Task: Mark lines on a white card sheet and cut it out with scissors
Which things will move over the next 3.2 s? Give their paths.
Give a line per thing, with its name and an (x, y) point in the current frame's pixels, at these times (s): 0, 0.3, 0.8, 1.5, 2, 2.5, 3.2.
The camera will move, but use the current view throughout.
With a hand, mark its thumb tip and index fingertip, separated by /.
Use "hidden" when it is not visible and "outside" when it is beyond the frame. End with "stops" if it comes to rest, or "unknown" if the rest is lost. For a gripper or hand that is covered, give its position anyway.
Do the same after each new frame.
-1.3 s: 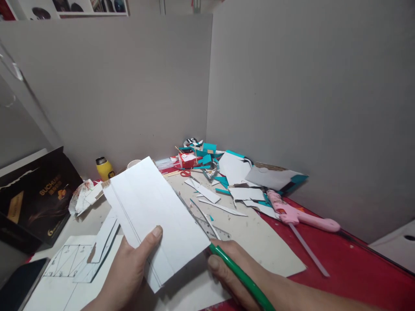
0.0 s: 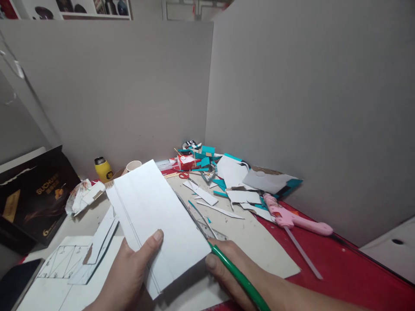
white card sheet: (158, 225) (157, 225) (156, 225) (158, 226) (160, 227) (152, 218) (161, 216)
large scissors with green and orange handles: (214, 249) (213, 249) (212, 247) (211, 243) (213, 242) (220, 238) (228, 233)

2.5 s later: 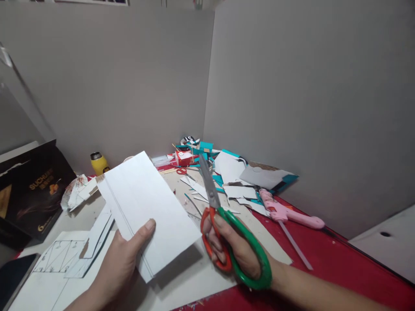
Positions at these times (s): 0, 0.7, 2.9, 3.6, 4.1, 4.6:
white card sheet: (148, 213) (157, 211) (180, 194) (165, 219) (173, 189) (167, 195)
large scissors with green and orange handles: (215, 232) (224, 227) hidden (224, 213) (238, 211) (220, 230)
left hand: (155, 218)/(148, 206) (160, 225)/(152, 211) (155, 218)/(157, 212) (147, 209)/(148, 218) (190, 263)/(193, 247) (187, 243)/(191, 264)

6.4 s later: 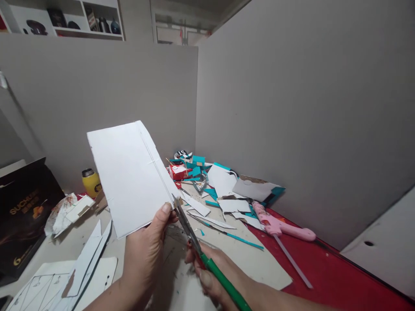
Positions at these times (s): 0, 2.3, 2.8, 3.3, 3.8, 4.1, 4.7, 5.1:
white card sheet: (132, 177) hidden (138, 187) (137, 184) (137, 185) (138, 185) (138, 184) (152, 164)
large scissors with green and orange handles: (202, 257) hidden hidden (204, 258) (202, 260) (202, 259) (201, 258) (209, 238)

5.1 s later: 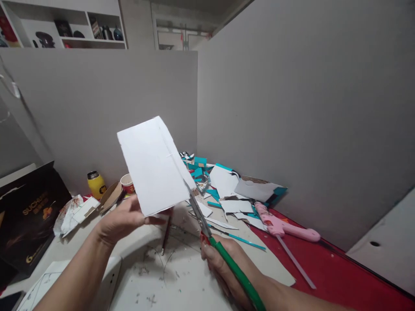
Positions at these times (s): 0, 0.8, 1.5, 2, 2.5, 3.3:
white card sheet: (154, 166) (137, 176) stops
large scissors with green and orange handles: (210, 237) (206, 242) stops
left hand: (150, 216)/(163, 196) (148, 185)/(141, 171) (150, 187)/(142, 170) stops
right hand: (204, 242)/(211, 263) (207, 253)/(207, 268) (206, 259)/(205, 270) (206, 252)/(209, 268) (202, 259)/(200, 263) (200, 255)/(207, 266)

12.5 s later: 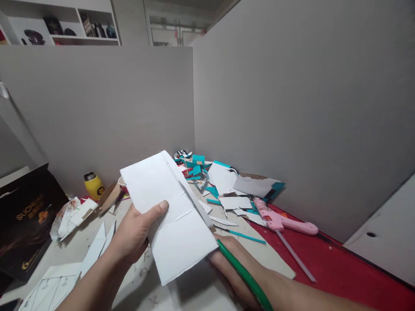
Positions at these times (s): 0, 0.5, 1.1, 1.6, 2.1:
white card sheet: (169, 215) (166, 217) (167, 222) (169, 225) (151, 216)
left hand: (168, 201)/(165, 188) (160, 198)/(156, 180) (161, 198)/(159, 183) (162, 198)/(163, 187) (146, 193)/(148, 183)
right hand: (203, 254)/(197, 268) (203, 244)/(204, 266) (199, 242)/(220, 276) (195, 252)/(207, 270) (209, 243)/(214, 278)

